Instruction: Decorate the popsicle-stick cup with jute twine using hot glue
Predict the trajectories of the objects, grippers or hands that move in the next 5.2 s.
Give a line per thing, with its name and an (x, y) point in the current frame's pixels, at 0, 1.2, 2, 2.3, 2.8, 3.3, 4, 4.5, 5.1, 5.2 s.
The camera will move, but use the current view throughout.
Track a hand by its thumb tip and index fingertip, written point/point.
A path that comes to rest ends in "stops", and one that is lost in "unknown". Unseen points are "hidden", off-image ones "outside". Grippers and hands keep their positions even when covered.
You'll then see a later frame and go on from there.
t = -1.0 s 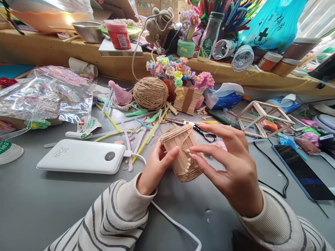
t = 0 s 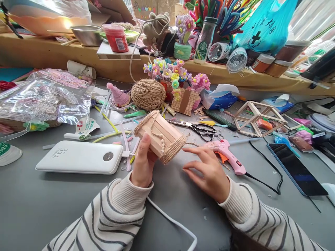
popsicle-stick cup: (160, 137) (167, 139) (182, 155) stops
pink hot glue gun: (224, 151) (220, 147) (223, 140) (223, 139) (223, 139) (224, 139) (225, 138) (226, 138) (230, 139) (231, 139)
left hand: (147, 130)/(155, 122) (160, 134)/(160, 126) (177, 148)/(175, 136) (178, 149)/(174, 137) (178, 149)/(175, 139) (177, 148)/(174, 139) (178, 147)/(175, 136) stops
right hand: (187, 166)/(185, 169) (218, 150)/(226, 153) (218, 148)/(227, 145) (218, 148)/(227, 144) (218, 148)/(228, 143) (218, 149)/(229, 142) (219, 148)/(229, 143) (220, 148)/(228, 143) (221, 147)/(231, 148) (222, 147)/(231, 148)

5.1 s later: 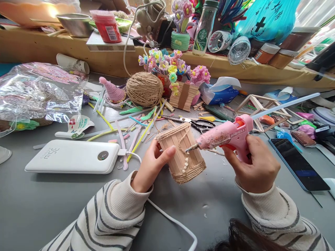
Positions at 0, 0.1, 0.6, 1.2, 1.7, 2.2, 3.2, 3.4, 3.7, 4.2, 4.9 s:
popsicle-stick cup: (181, 153) (181, 153) (181, 152) (182, 152) (182, 153) (182, 151) (143, 131) (146, 131) (152, 133) (142, 132) (149, 131)
pink hot glue gun: (231, 135) (233, 135) (238, 134) (239, 135) (244, 136) (249, 138) (222, 136) (221, 137) (225, 142) stops
left hand: (176, 144)/(173, 132) (176, 144)/(173, 133) (177, 144)/(173, 134) (177, 144)/(173, 133) (176, 144)/(173, 133) (177, 144)/(173, 133) (114, 124)/(136, 108) (117, 126)/(138, 115) (126, 127)/(146, 120) (112, 124)/(140, 112) (123, 123)/(146, 114)
right hand: (222, 144)/(233, 144) (223, 144)/(233, 144) (225, 143)/(237, 134) (227, 145)/(237, 133) (229, 146)/(241, 137) (231, 146)/(251, 133) (220, 139)/(225, 139) (218, 141)/(226, 138) (196, 148)/(199, 126) (220, 124)/(220, 128) (250, 117)/(242, 116)

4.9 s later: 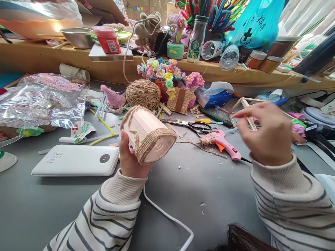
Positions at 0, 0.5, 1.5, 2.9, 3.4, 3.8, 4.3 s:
popsicle-stick cup: (148, 134) (157, 136) (158, 137) (159, 137) (159, 137) (163, 137) (161, 138)
small white pearl bead: (180, 167) (180, 167) (178, 167) (176, 163) (177, 160) (183, 138) (171, 136)
left hand: (124, 127)/(144, 119) (140, 129)/(153, 126) (144, 130)/(155, 126) (147, 130)/(157, 125) (147, 130)/(158, 125) (159, 138)/(157, 126) (163, 145)/(157, 121)
right hand: (240, 119)/(233, 117) (182, 164)/(181, 166) (182, 165)/(180, 168) (180, 162)/(179, 165) (181, 162)/(180, 163) (192, 141)/(186, 140) (179, 141)/(176, 138)

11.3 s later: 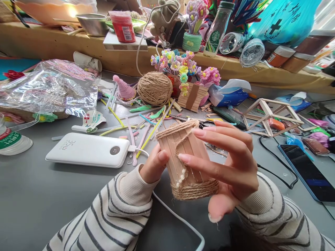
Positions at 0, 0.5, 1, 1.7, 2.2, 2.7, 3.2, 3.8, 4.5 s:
popsicle-stick cup: (187, 160) (188, 160) (185, 149) (181, 141) (179, 139) (195, 173) (200, 174) (195, 150) (200, 150)
small white pearl bead: (181, 158) (183, 158) (183, 148) (189, 145) (180, 140) (195, 170) (205, 179) hidden hidden
short piece of jute twine: hidden hidden hidden hidden hidden hidden hidden (155, 129) (175, 131)
right hand: (200, 230)/(184, 161) (216, 233)/(189, 159) (207, 169)/(195, 134) (203, 141)/(199, 138) (215, 132)/(210, 131) (215, 141)/(205, 130) (206, 160)/(210, 165) (201, 162)/(206, 163) (211, 134)/(205, 129)

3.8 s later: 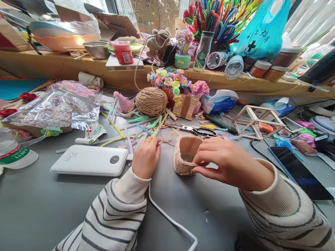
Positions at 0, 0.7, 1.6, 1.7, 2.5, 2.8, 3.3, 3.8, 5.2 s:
short piece of jute twine: (152, 138) (169, 139) (180, 146) (180, 146) (182, 145) (182, 145) (180, 133) (176, 132) (167, 131)
left hand: (158, 145)/(162, 144) (168, 148)/(166, 148) (174, 157)/(173, 158) (174, 158)/(174, 159) (175, 157)/(174, 158) (175, 157)/(174, 159) (168, 148)/(166, 149) (163, 144)/(162, 145) (158, 141)/(156, 140)
right hand: (193, 166)/(198, 167) (199, 140)/(193, 137) (193, 149)/(190, 144) (193, 148)/(191, 142) (195, 147)/(192, 143) (196, 146)/(193, 143) (204, 137)/(201, 134) (203, 135)/(198, 132) (197, 137)/(196, 137)

